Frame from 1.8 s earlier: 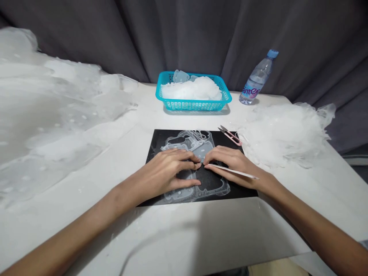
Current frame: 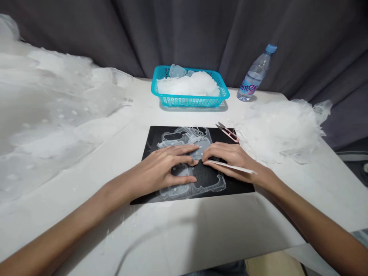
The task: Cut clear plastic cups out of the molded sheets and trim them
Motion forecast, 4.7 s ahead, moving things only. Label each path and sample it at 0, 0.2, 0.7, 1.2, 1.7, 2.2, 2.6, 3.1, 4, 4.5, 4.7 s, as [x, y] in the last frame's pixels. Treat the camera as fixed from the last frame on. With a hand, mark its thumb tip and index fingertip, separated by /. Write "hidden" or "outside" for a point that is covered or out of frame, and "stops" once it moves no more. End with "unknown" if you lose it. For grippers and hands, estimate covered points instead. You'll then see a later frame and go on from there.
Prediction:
white-handled craft knife: [229, 166] [233, 163] [225, 175] [231, 169] [228, 176] [223, 165] [232, 163] [218, 164] [219, 163] [218, 160] [213, 165]
translucent molded plastic sheet: [189, 165] [189, 165] [189, 165] [189, 165] [189, 165] [189, 165] [189, 165] [188, 164] [183, 173] [187, 174] [188, 177]
translucent dotted plastic cup piece: [201, 147] [201, 147] [201, 147] [201, 147] [201, 147] [201, 147] [201, 147] [198, 146] [183, 152] [183, 147] [185, 154]
left hand: [196, 180]/[196, 166] [196, 182]/[197, 166] [196, 182]/[196, 165] [196, 182]/[197, 165] [196, 182]/[195, 166] [195, 182]/[196, 163] [193, 170]/[195, 166] [190, 155]/[190, 144] [199, 164]/[190, 158] [197, 158]/[194, 160] [199, 166]/[195, 173]
right hand: [210, 164]/[204, 165] [210, 162]/[207, 164] [203, 164]/[203, 165] [208, 164]/[206, 165] [204, 162]/[200, 160] [205, 152]/[200, 152] [209, 159]/[201, 157] [206, 156]/[207, 149] [200, 155]/[199, 148] [199, 159]/[199, 158] [202, 158]/[199, 162]

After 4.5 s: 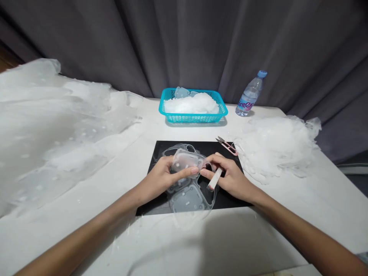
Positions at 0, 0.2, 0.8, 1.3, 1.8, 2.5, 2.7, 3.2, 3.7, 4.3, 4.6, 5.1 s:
white-handled craft knife: [219, 173] [214, 178] [226, 161] [221, 173] [217, 172] [225, 180] [223, 182] [227, 174] [219, 178] [205, 188] [209, 184] [211, 184]
translucent molded plastic sheet: [190, 186] [191, 189] [194, 186] [194, 188] [201, 181] [196, 190] [195, 190] [196, 190] [195, 188] [189, 190] [195, 190] [197, 190]
translucent dotted plastic cup piece: [187, 162] [188, 168] [189, 175] [192, 176] [199, 192] [191, 169] [190, 168] [197, 164] [189, 157] [190, 156] [192, 162] [194, 165]
left hand: [199, 171]/[197, 173] [201, 179]/[197, 185] [200, 179]/[195, 184] [201, 175]/[196, 184] [207, 191]/[198, 202] [199, 178]/[202, 179] [199, 178]/[201, 179] [198, 179]/[200, 175] [195, 163]/[195, 162] [198, 158]/[192, 158] [196, 156]/[197, 164] [200, 176]/[199, 161]
right hand: [201, 172]/[201, 171] [204, 171]/[201, 174] [219, 174]/[208, 169] [205, 180]/[203, 179] [210, 170]/[211, 174] [202, 187]/[208, 177] [203, 183]/[208, 181] [209, 165]/[214, 166] [198, 177]/[202, 177] [195, 181]/[200, 186] [207, 170]/[196, 170] [204, 173]/[202, 173]

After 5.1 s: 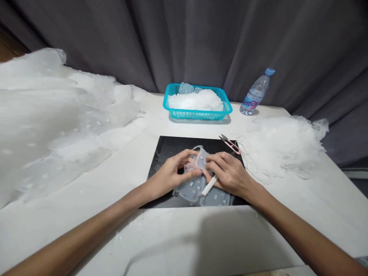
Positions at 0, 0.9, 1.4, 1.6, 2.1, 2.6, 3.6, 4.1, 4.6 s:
white-handled craft knife: [213, 181] [250, 136] [221, 198] [232, 171] [226, 172] [228, 164] [229, 182] [227, 187] [300, 126]
translucent molded plastic sheet: [198, 186] [199, 184] [196, 186] [203, 184] [204, 186] [206, 184] [200, 184] stops
translucent dotted plastic cup piece: [197, 161] [229, 147] [195, 166] [195, 181] [193, 180] [194, 186] [197, 173] [196, 172] [286, 107]
left hand: [202, 173]/[202, 157] [201, 173]/[196, 176] [204, 167]/[203, 173] [205, 172]/[200, 176] [208, 174]/[198, 177] [209, 182]/[204, 185] [200, 176]/[199, 173] [201, 175]/[195, 178] [202, 197]/[205, 166]
right hand: [206, 170]/[204, 170] [235, 137]/[233, 141] [201, 183]/[201, 185] [214, 156]/[211, 154] [206, 171]/[205, 171] [215, 161]/[210, 154] [210, 173]/[209, 173] [211, 173]/[210, 172] [300, 113]/[301, 115]

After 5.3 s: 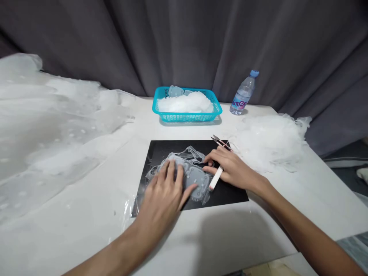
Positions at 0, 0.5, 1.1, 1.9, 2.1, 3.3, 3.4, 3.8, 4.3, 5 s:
white-handled craft knife: [219, 172] [216, 170] [227, 181] [215, 194] [213, 198] [221, 197] [222, 194] [216, 195] [221, 188] [215, 197]
translucent molded plastic sheet: [184, 172] [182, 163] [184, 160] stops
left hand: [195, 184]/[182, 164] [182, 169]/[189, 147] [177, 200]/[190, 188] [181, 215]/[190, 190] [181, 217]/[190, 191] [182, 216]/[187, 192] [181, 216]/[187, 192] [181, 217]/[188, 191] [181, 216]/[187, 191] [177, 208]/[188, 193]
right hand: [205, 169]/[206, 166] [207, 163]/[205, 160] [202, 179]/[199, 181] [193, 189]/[188, 191] [192, 191]/[187, 192] [199, 185]/[195, 189] [200, 185]/[196, 189] [194, 191]/[190, 192] [202, 186]/[197, 188] [194, 189]/[189, 190]

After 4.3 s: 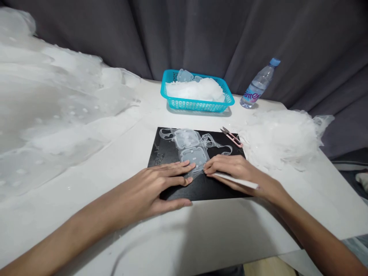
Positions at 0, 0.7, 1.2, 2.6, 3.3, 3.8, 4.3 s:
white-handled craft knife: [233, 179] [226, 189] [221, 194] [236, 193] [224, 174] [224, 173] [218, 167]
left hand: [190, 205]/[195, 181] [186, 197]/[196, 183] [196, 174]/[192, 181] [189, 159]/[193, 167] [189, 157]/[198, 156] [196, 160]/[197, 157] [201, 168]/[195, 166]
right hand: [213, 176]/[207, 178] [203, 179]/[198, 179] [204, 177]/[192, 168] [210, 178]/[198, 178] [209, 158]/[202, 151] [205, 162]/[202, 162] [208, 159]/[208, 162]

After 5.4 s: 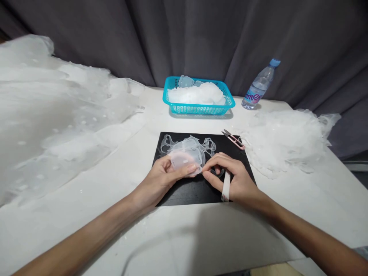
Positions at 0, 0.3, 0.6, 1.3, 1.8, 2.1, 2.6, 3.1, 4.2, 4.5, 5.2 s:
white-handled craft knife: [227, 180] [228, 179] [227, 179] [239, 185] [226, 178] [221, 177] [242, 162] [242, 158] [224, 178] [227, 192] [244, 178]
translucent molded plastic sheet: [188, 152] [189, 152] [189, 152] [191, 166] [190, 164] [193, 167] [198, 169] [210, 168] [192, 168] [193, 170] [198, 164]
left hand: [198, 167]/[195, 161] [198, 166]/[196, 161] [198, 167]/[196, 160] [190, 179]/[186, 164] [191, 176]/[188, 152] [184, 160]/[179, 152] [187, 160]/[178, 161] [197, 170]/[195, 177] [188, 163]/[185, 154] [191, 169]/[192, 139] [191, 172]/[193, 158]
right hand: [207, 173]/[205, 177] [205, 172]/[205, 176] [205, 172]/[207, 177] [222, 165]/[205, 167] [208, 163]/[203, 159] [203, 169]/[205, 163] [222, 156]/[221, 153] [230, 152]/[224, 147] [206, 179]/[210, 173] [208, 198]/[212, 191] [226, 167]/[216, 170]

